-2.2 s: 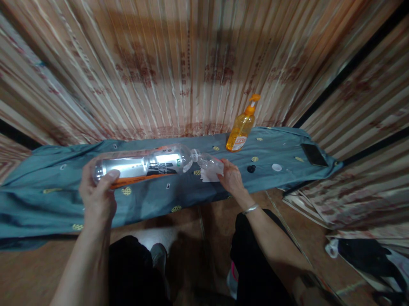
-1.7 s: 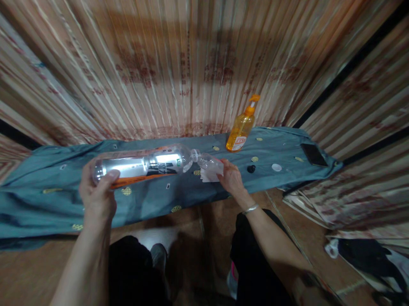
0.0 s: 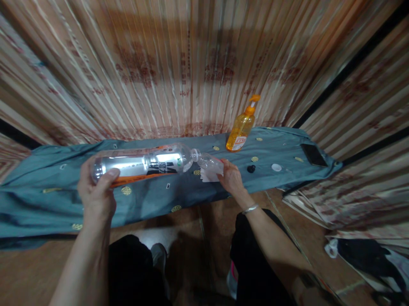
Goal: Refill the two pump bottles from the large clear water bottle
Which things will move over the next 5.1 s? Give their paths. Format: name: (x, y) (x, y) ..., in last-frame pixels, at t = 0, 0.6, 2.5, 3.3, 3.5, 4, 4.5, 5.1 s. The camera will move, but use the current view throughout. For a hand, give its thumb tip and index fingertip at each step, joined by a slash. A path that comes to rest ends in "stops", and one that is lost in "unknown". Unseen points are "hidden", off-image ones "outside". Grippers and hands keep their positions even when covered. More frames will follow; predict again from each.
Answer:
left hand: (118, 170)/(107, 157) (118, 170)/(108, 157) (117, 170)/(105, 153) (117, 168)/(108, 152) (118, 168)/(105, 155) (117, 166)/(105, 153) (117, 167)/(103, 152) (116, 166)/(101, 149)

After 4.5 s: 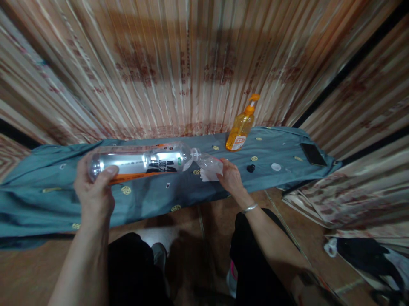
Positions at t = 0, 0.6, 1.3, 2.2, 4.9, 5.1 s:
left hand: (116, 167)/(103, 151) (115, 166)/(101, 149) (117, 166)/(100, 149) (117, 167)/(99, 149) (109, 161)/(94, 140) (109, 158)/(95, 140)

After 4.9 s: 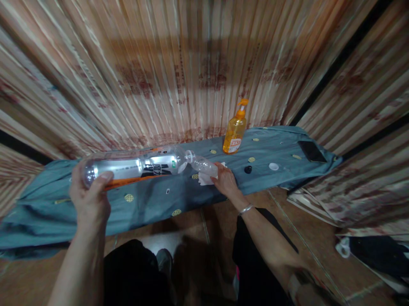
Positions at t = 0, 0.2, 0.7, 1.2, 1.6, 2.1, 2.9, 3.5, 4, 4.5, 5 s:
large clear water bottle with silver label: (135, 167) (134, 167) (134, 166) (134, 164) (134, 163) (134, 162) (134, 159) (134, 158) (134, 155) stops
left hand: (110, 173)/(97, 155) (110, 171)/(98, 155) (110, 170)/(96, 155) (108, 167)/(94, 150) (110, 167)/(90, 149) (112, 166)/(92, 145) (112, 163)/(89, 141) (113, 161)/(90, 138) (113, 160)/(89, 134) (113, 157)/(87, 133) (115, 157)/(85, 128)

